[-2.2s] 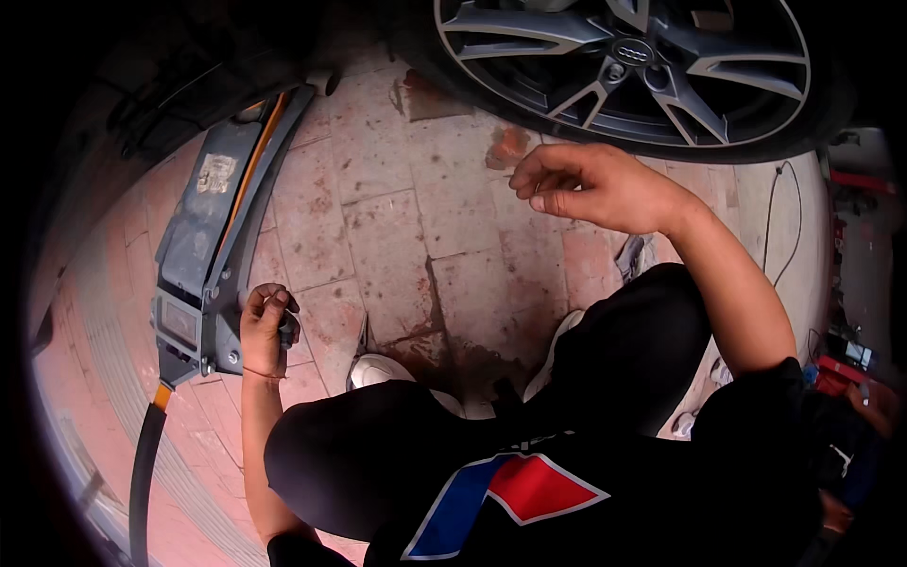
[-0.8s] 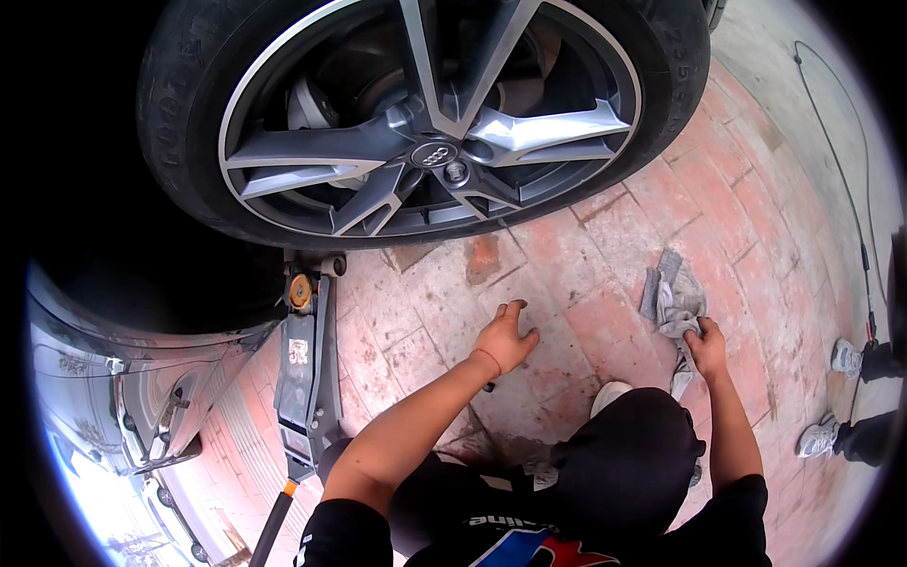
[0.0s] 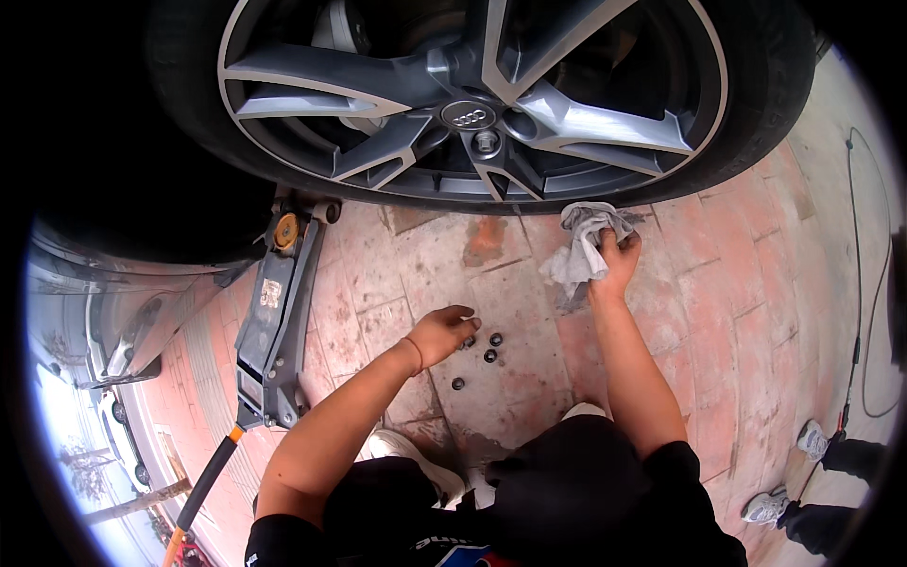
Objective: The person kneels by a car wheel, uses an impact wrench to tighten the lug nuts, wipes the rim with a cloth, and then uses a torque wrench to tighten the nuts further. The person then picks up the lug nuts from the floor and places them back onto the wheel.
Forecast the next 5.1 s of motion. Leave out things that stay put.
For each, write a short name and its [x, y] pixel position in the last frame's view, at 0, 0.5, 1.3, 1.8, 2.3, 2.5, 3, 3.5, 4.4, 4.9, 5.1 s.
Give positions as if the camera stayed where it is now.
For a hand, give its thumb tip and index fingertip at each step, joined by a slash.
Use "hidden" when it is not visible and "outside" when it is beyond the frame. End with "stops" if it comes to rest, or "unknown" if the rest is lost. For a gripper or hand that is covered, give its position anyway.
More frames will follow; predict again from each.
grey cloth rag: [585, 244] [479, 241] [475, 228] [449, 226] [467, 202] [488, 243] [485, 187] [541, 210] [634, 150] [634, 173] [619, 160]
left hand: [480, 317]/[473, 316] [354, 415]/[349, 401] [378, 388]/[379, 367] [384, 400]/[384, 368] [420, 412]/[424, 378] [438, 354]/[430, 313] [489, 353]/[481, 309] [482, 347]/[477, 301] [521, 328]/[517, 282] [404, 328]/[414, 280] [407, 319]/[416, 275]
right hand: [604, 226]/[616, 221] [507, 219]/[513, 219] [496, 205]/[522, 207] [480, 206]/[505, 202] [490, 191]/[504, 172] [510, 216]/[526, 194] [507, 204]/[518, 165] [543, 232]/[563, 198] [621, 167]/[654, 133] [606, 207]/[618, 161] [554, 194]/[557, 140]

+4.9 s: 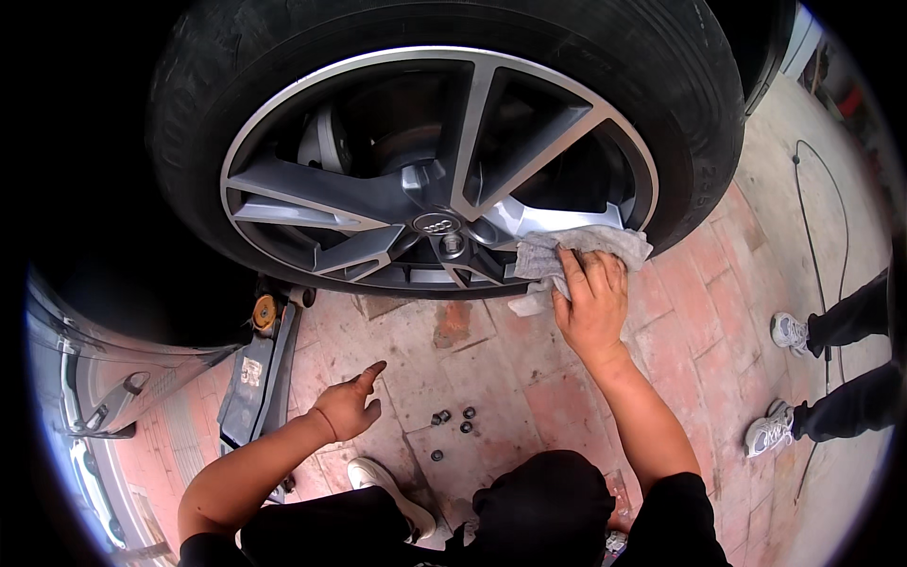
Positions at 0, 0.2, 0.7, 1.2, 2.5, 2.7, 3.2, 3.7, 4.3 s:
grey cloth rag: [574, 252] [557, 243] [552, 248] [585, 264] [547, 167] [518, 154] [472, 226] [364, 217] [330, 216]
left hand: [382, 410]/[386, 367] [383, 402]/[388, 362] [384, 405]/[393, 367] [358, 399]/[364, 362] [388, 376]/[399, 344] [401, 373]/[412, 343] [408, 383]/[419, 356] [368, 382]/[374, 358] [371, 387]/[376, 364]
right hand: [550, 290]/[556, 249] [503, 284]/[502, 238] [520, 288]/[522, 258] [559, 283]/[562, 270] [542, 228]/[518, 181] [480, 199]/[450, 156] [485, 256]/[463, 220] [343, 233]/[367, 178] [339, 257]/[322, 236]

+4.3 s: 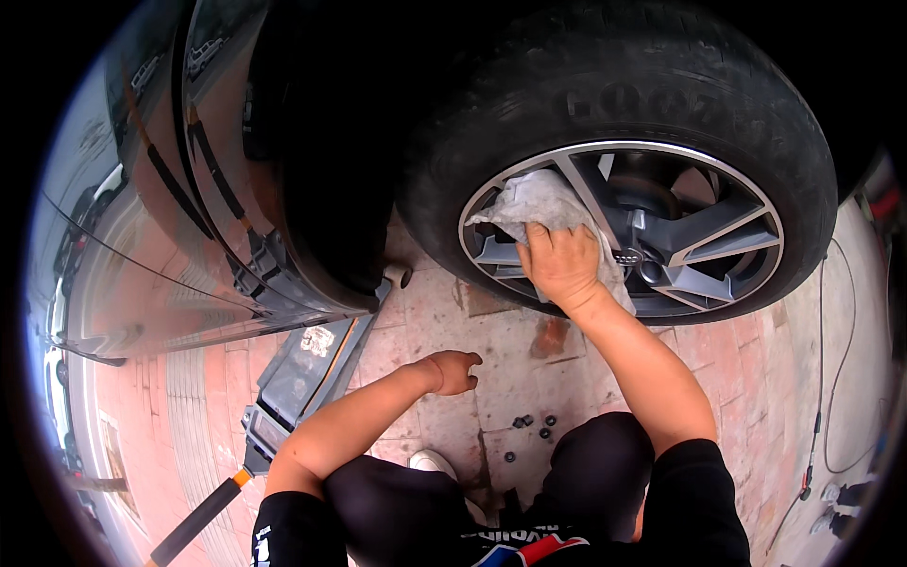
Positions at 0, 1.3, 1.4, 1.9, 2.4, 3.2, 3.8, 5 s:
grey cloth rag: [541, 215] [538, 260] [577, 286] [539, 316] [530, 359] [522, 334] [535, 350] [674, 331]
left hand: [472, 381]/[476, 360] [469, 390]/[473, 372] [460, 390]/[464, 371] [502, 379]/[494, 348] [529, 343]/[526, 340] [515, 338]/[517, 329] [550, 353]/[545, 338] [485, 407]/[500, 365]
right hand: [532, 254]/[531, 230] [541, 294]/[529, 276] [596, 298]/[583, 286] [546, 326]/[544, 300] [542, 328]/[545, 315] [533, 309]/[546, 294] [539, 328]/[538, 319] [669, 319]/[686, 295]

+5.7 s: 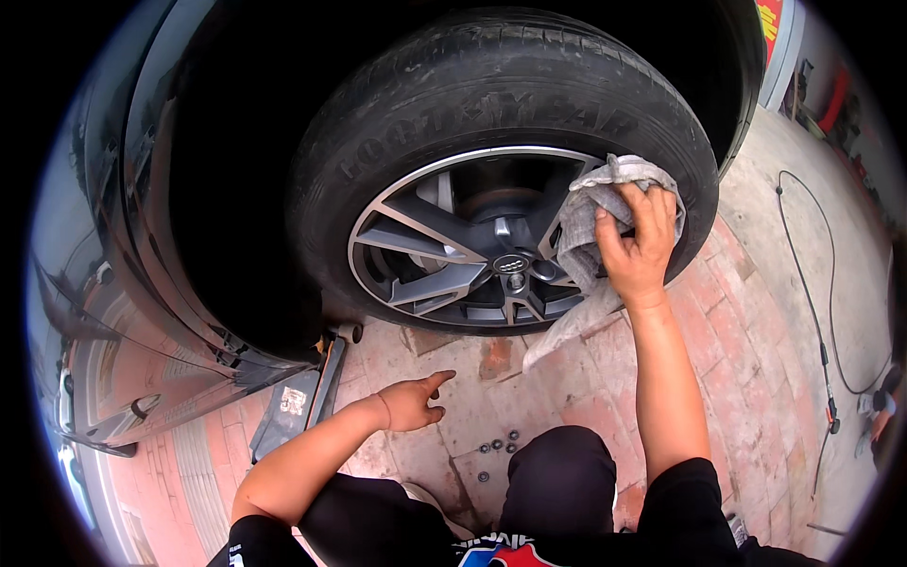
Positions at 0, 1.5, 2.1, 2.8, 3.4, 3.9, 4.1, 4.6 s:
grey cloth rag: [595, 234] [474, 346] [534, 325] [486, 320] [470, 314] [477, 327] [471, 294] [466, 315]
left hand: [440, 413]/[452, 371] [429, 401]/[431, 360] [418, 391]/[418, 349] [420, 386]/[422, 343] [412, 382]/[414, 338] [407, 386]/[411, 341] [401, 383]/[404, 340] [396, 383]/[400, 343]
right hand: [611, 224]/[621, 193] [505, 311]/[483, 275] [537, 317]/[547, 281] [522, 289]/[532, 258] [493, 288]/[510, 263] [481, 290]/[480, 285] [469, 281]/[474, 271] [474, 285]/[470, 273]

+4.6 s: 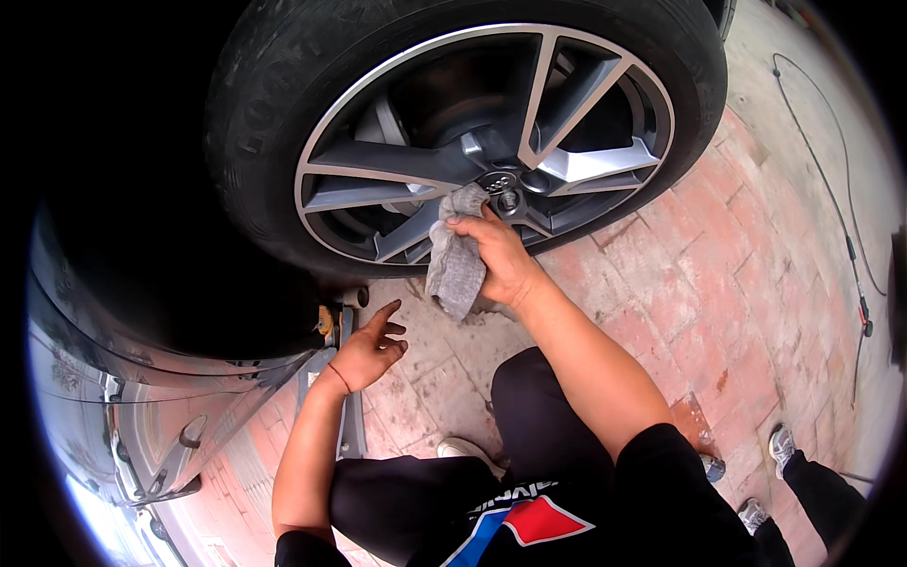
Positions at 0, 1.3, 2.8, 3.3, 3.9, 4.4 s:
grey cloth rag: [456, 255] [765, 452] [742, 444] stops
long chrome L-shaped wrench: hidden hidden hidden [763, 292] [687, 303] [746, 413]
left hand: [402, 348]/[396, 303] [578, 329]/[596, 296] [582, 329]/[592, 298] [412, 466]/[405, 454] [496, 530]/[485, 531] [471, 389]/[477, 369]
right hand: [453, 222]/[447, 209] [766, 455]/[769, 451] unknown

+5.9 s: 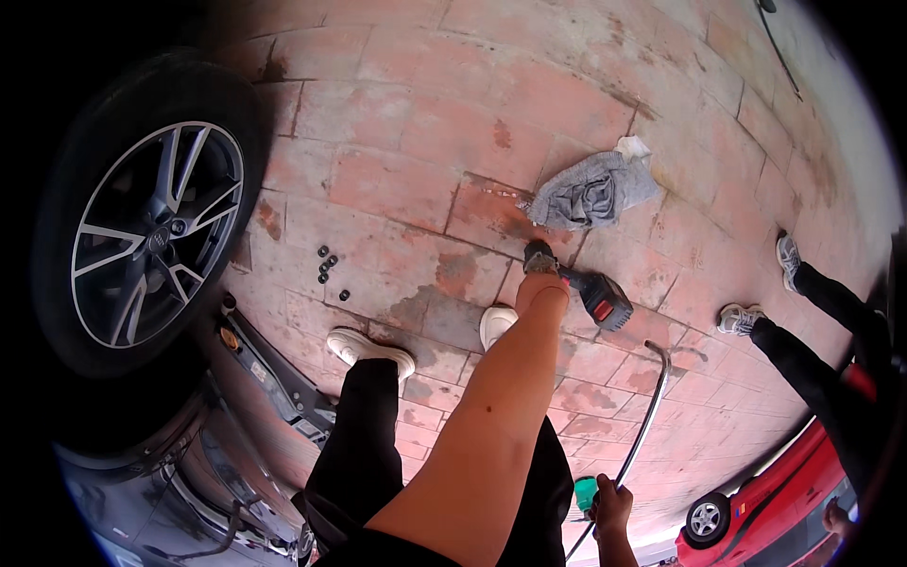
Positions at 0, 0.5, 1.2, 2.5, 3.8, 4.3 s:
long chrome L-shaped wrench: [641, 432] [648, 418] [275, 485] [204, 211] [154, 211] [198, 185]
black socket: [539, 269] [547, 273] [146, 430] [212, 241] [201, 228] [202, 214]
cordless impact wrench: [578, 283] [569, 280] [173, 475] hidden hidden hidden
left hand: [544, 277]/[536, 294] [555, 283]/[556, 301] [138, 391]/[164, 399] [210, 237]/[222, 234] [201, 227]/[211, 220] [200, 215]/[212, 209]
right hand: [601, 477]/[601, 493] [612, 472]/[617, 492] [439, 553]/outside [160, 173]/[149, 152] unknown

